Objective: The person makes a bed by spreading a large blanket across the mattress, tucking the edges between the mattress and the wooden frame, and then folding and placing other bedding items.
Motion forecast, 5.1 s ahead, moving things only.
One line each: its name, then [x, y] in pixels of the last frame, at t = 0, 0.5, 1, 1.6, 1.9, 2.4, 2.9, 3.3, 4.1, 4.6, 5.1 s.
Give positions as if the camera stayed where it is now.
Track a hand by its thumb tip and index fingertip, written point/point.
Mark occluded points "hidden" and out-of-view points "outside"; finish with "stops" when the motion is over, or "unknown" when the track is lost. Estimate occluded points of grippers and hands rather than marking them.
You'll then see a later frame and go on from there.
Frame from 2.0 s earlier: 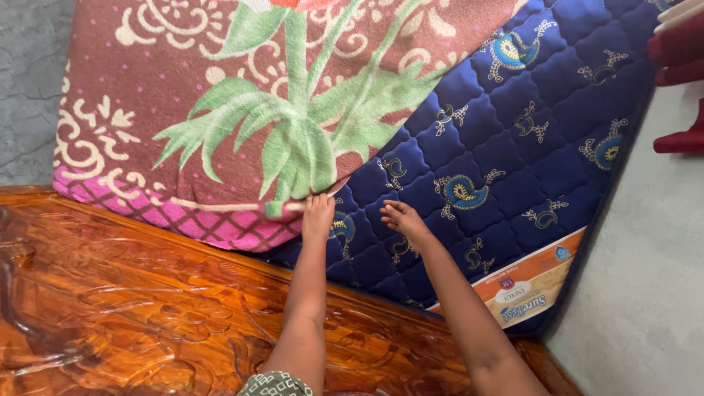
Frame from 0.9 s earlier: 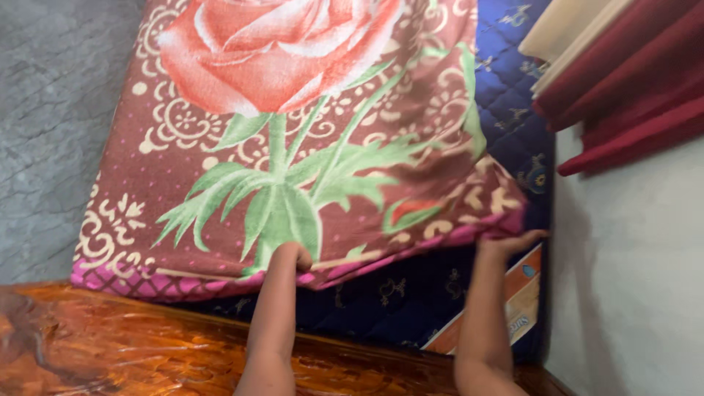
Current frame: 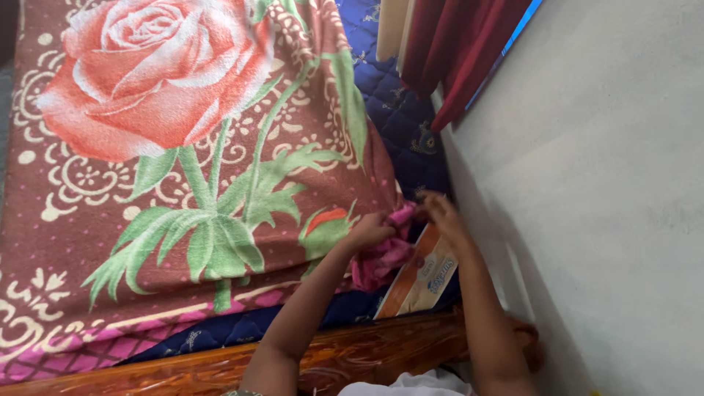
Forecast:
maroon rose-print blanket: [192, 165] [208, 164] [264, 206] [298, 230] [301, 238] [293, 243] [289, 240] [288, 242] [293, 241] [290, 234] [288, 241]
left hand: [391, 231]/[389, 220] [404, 250]/[402, 228] [452, 269]/[456, 246] [345, 308]/[351, 301] [341, 292]/[351, 279] [354, 322]/[353, 320] [342, 320]/[349, 311] [349, 309]/[349, 311] [358, 292]/[350, 279] [358, 281]/[362, 270] [384, 328]/[384, 333]
right hand: [427, 204]/[421, 202] [388, 188]/[390, 176] [439, 186]/[440, 178] [409, 292]/[419, 291] [411, 313]/[393, 279] [412, 285]/[415, 281] [419, 298]/[418, 291] [465, 277]/[470, 280] [413, 279]/[413, 287] [416, 264]/[419, 269] [424, 285]/[423, 285]

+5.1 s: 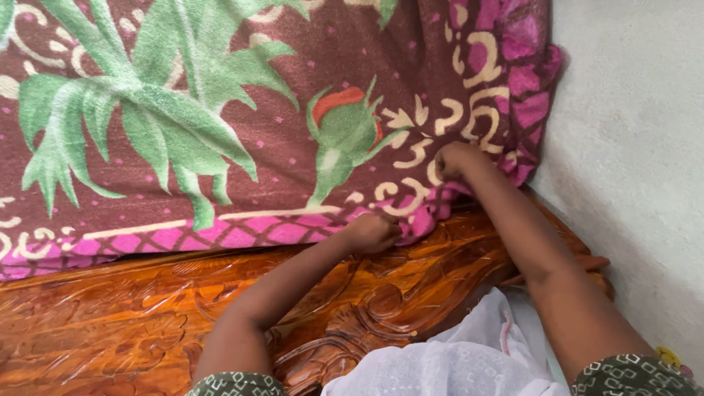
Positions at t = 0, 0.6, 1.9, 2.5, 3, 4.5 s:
maroon rose-print blanket: [259, 123] [275, 116] [291, 130] [280, 120] [282, 119] [305, 26]
left hand: [396, 235]/[394, 235] [408, 211]/[405, 206] [365, 221]/[360, 211] [387, 218]/[380, 218] [413, 211]/[408, 210] [505, 155]/[500, 143]
right hand: [446, 176]/[443, 174] [411, 205]/[412, 195] [371, 208]/[380, 209] [393, 213]/[390, 204] [405, 202]/[417, 196] [540, 119]/[536, 96]

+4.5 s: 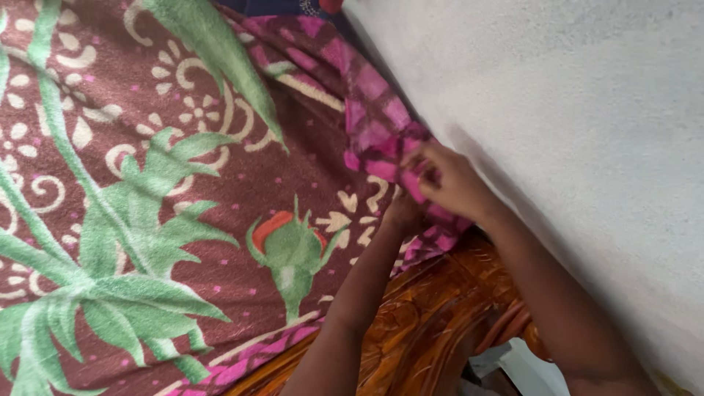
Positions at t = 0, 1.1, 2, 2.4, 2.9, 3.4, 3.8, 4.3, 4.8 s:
maroon rose-print blanket: [192, 192] [191, 172] [188, 175] [178, 168] [183, 168] [108, 153] [137, 149] [176, 145] [164, 149]
left hand: [429, 210]/[422, 199] [413, 139]/[399, 125] [422, 179]/[418, 164] [419, 157]/[407, 159] [416, 164]/[417, 154] [311, 127]/[299, 97] [370, 101]/[365, 70] [360, 74]/[356, 51] [354, 86]/[366, 65]
right hand: [420, 184]/[406, 167] [401, 212]/[415, 186] [418, 186]/[428, 184] [398, 185]/[405, 167] [399, 189]/[405, 178] [313, 64]/[312, 27] [345, 47]/[341, 19] [343, 127]/[363, 87] [357, 92]/[362, 76]

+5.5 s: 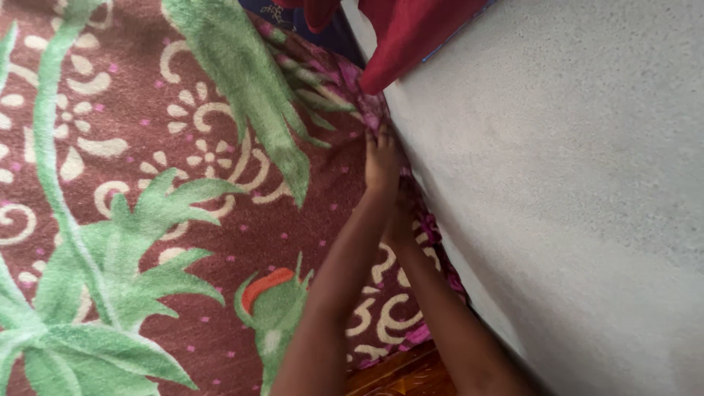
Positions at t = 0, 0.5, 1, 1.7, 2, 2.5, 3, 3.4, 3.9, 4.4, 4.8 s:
maroon rose-print blanket: [192, 198] [189, 202] [192, 248] [183, 334] [177, 357] [179, 364] [192, 364] [179, 357] outside stops
left hand: [389, 163]/[391, 136] [395, 178]/[395, 157] [394, 200]/[396, 172] outside/[232, 395] outside outside outside outside outside outside outside
right hand: [366, 207]/[393, 175] [373, 199]/[399, 167] [390, 238]/[410, 204] [381, 293]/[393, 279] outside outside outside outside outside outside outside

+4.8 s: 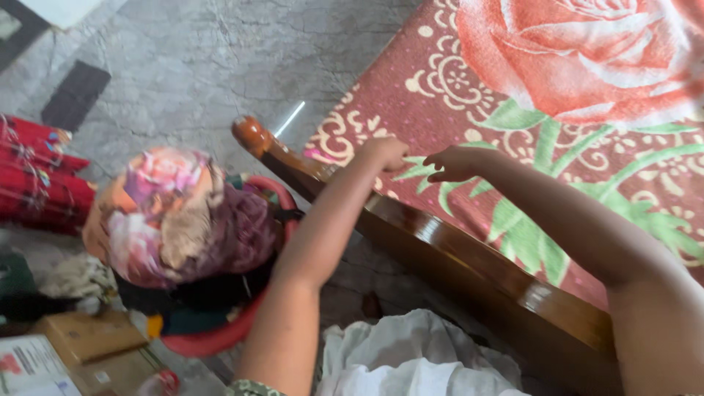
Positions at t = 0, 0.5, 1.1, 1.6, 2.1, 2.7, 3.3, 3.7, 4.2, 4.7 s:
maroon rose-print blanket: [539, 105] [539, 105] [539, 105] [436, 107] [461, 106] [466, 122] [488, 87] stops
left hand: [401, 164]/[405, 156] [388, 148]/[387, 139] [361, 207]/[366, 210] [392, 237]/[401, 236] [404, 230]/[407, 231] [391, 261]/[391, 266] [415, 165]/[420, 172] [284, 80]/[296, 80] [95, 241]/[109, 231] outside/[16, 353]
right hand: [431, 179]/[425, 161] [388, 157]/[393, 143] [394, 227]/[390, 225] [408, 252]/[411, 252] [412, 250]/[424, 244] [427, 240]/[430, 246] [470, 137]/[477, 140] [330, 79]/[333, 82] [109, 195]/[107, 191] [8, 307]/[3, 304]

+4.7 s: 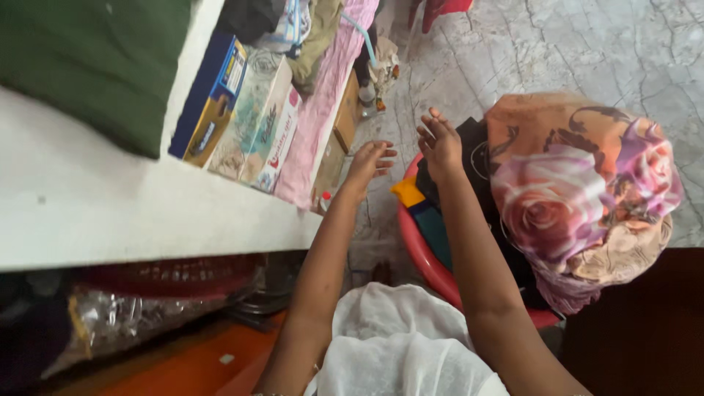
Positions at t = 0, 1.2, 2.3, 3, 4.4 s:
left hand: [382, 145]/[390, 147] outside outside outside outside
right hand: [434, 121]/[432, 111] outside outside outside outside

